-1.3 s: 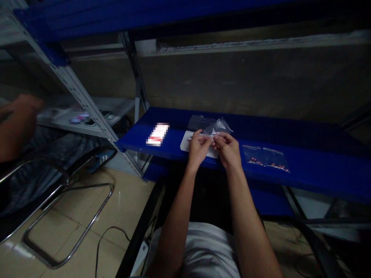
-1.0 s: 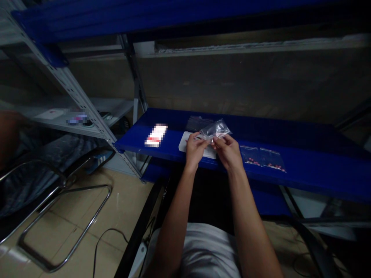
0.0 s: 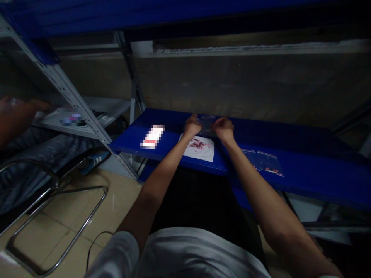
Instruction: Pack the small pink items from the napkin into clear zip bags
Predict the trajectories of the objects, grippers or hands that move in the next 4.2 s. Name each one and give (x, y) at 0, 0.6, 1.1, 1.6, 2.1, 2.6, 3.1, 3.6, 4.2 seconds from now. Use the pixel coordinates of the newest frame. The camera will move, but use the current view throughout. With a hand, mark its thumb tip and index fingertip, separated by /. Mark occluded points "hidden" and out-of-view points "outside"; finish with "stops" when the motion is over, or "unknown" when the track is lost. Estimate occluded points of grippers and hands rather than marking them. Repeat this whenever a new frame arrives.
clear zip bag: (250, 159) (250, 159) (252, 159) (234, 159) (226, 151) (225, 148) (224, 147) (220, 144) (217, 139)
left hand: (201, 126)/(199, 116) (198, 122)/(201, 120) (242, 152)/(244, 153) (230, 155)/(232, 154) (226, 151)/(228, 151) (222, 148)/(224, 151) (218, 148)/(221, 149) (213, 146)/(222, 146) (211, 142)/(216, 135)
right hand: (212, 127)/(214, 124) (214, 127)/(210, 127) (249, 160)/(247, 160) (232, 147)/(233, 156) (223, 144)/(225, 147) (224, 145)/(222, 148) (226, 148)/(223, 152) (223, 143)/(222, 152) (225, 137)/(221, 140)

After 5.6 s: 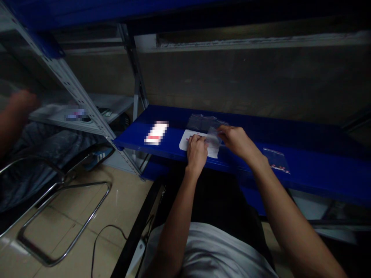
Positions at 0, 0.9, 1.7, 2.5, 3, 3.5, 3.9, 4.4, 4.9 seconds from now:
clear zip bag: (213, 137) (214, 136) (224, 128) (229, 131) (226, 125) (223, 126) hidden hidden hidden
clear zip bag: (277, 161) (277, 161) (277, 161) (277, 161) (277, 161) (277, 161) (276, 160) (233, 151) (240, 149)
left hand: (207, 144)/(207, 139) (204, 143)/(206, 139) (216, 139)/(214, 137) (228, 142)/(226, 137) unknown
right hand: (221, 135)/(214, 132) (218, 140)/(222, 133) (223, 137)/(226, 136) (235, 136)/(239, 136) (227, 127)/(233, 122) (235, 131)/(234, 129) (277, 161)/(283, 157) (237, 159)/(238, 156) (243, 144)/(247, 153)

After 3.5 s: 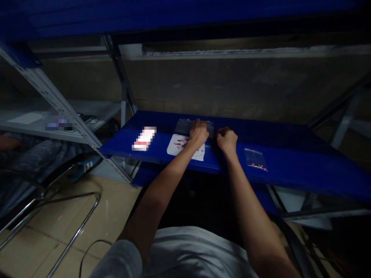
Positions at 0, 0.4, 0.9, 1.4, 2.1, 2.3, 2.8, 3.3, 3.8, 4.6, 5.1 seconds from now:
clear zip bag: (255, 160) (254, 158) (215, 152) (219, 151) (215, 145) (211, 144) (208, 143) (206, 143) (203, 145) (205, 143) (199, 147)
left hand: (206, 130)/(209, 127) (228, 157)/(232, 156) (216, 150)/(211, 141) (215, 148)/(216, 142) (219, 147)/(218, 143) (212, 145)/(214, 143) (205, 143)/(209, 145) (201, 143)/(205, 146) (196, 141)/(201, 143) (201, 144)/(208, 140) (195, 143)/(203, 137)
right hand: (218, 134)/(217, 131) (256, 159)/(261, 155) (220, 160)/(220, 156) (222, 146)/(227, 154) (216, 137)/(216, 143) (211, 140)/(211, 144) (207, 142)/(207, 143) (207, 142)/(206, 148) (207, 145)/(206, 151) (209, 140)/(213, 148) (203, 142)/(206, 152)

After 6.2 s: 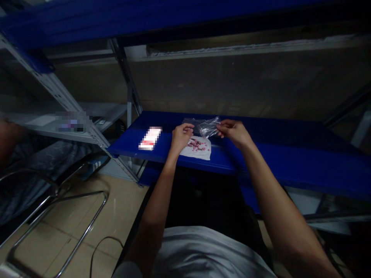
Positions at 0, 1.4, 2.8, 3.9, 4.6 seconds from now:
clear zip bag: (206, 127) (196, 128) (201, 132) (211, 148) (203, 123)
left hand: (192, 131)/(195, 127) (193, 134)/(196, 132) (194, 131)/(197, 130) (210, 137)/(216, 135) (198, 124)/(199, 116)
right hand: (213, 126)/(217, 127) (203, 130)/(199, 129) (204, 135)/(203, 135) (218, 142)/(213, 138) (207, 124)/(209, 121)

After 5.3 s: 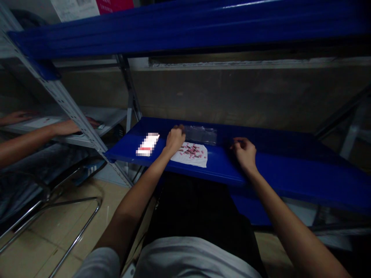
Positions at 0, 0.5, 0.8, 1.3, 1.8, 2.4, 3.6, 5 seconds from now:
clear zip bag: (200, 135) (200, 135) (200, 135) (200, 135) (200, 135) (198, 134) (198, 153) (194, 153)
left hand: (184, 134)/(186, 130) (170, 145)/(172, 144) (171, 148)/(174, 146) (171, 149)/(174, 147) (169, 148)/(174, 146) (189, 136)/(190, 132) (194, 146)/(193, 141) (200, 155)/(194, 141)
right hand: (235, 142)/(233, 140) (239, 156)/(240, 151) (240, 157)/(238, 155) (242, 157)/(239, 155) (239, 160)/(234, 155) (203, 133)/(207, 128) (203, 152)/(205, 139) (197, 147)/(197, 151)

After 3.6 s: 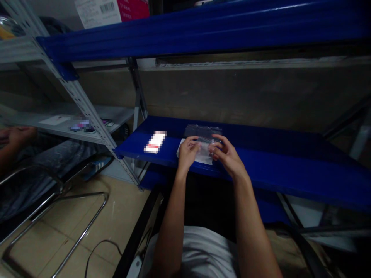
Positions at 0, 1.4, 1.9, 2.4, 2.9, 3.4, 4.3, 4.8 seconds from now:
clear zip bag: (204, 150) (200, 149) (197, 149) (200, 152) (202, 154) (196, 150) (201, 153) (194, 150)
left hand: (200, 143)/(199, 138) (207, 152)/(200, 138) (204, 152)/(196, 138) (207, 159)/(203, 145) (209, 161)/(207, 147) (205, 156)/(200, 144) (206, 159)/(203, 146) (203, 154)/(198, 143)
right hand: (210, 148)/(212, 136) (204, 144)/(204, 147) (214, 154)/(211, 154) (215, 153)/(211, 153) (206, 148)/(203, 151) (210, 154)/(206, 154) (206, 148)/(203, 149) (208, 152)/(204, 153)

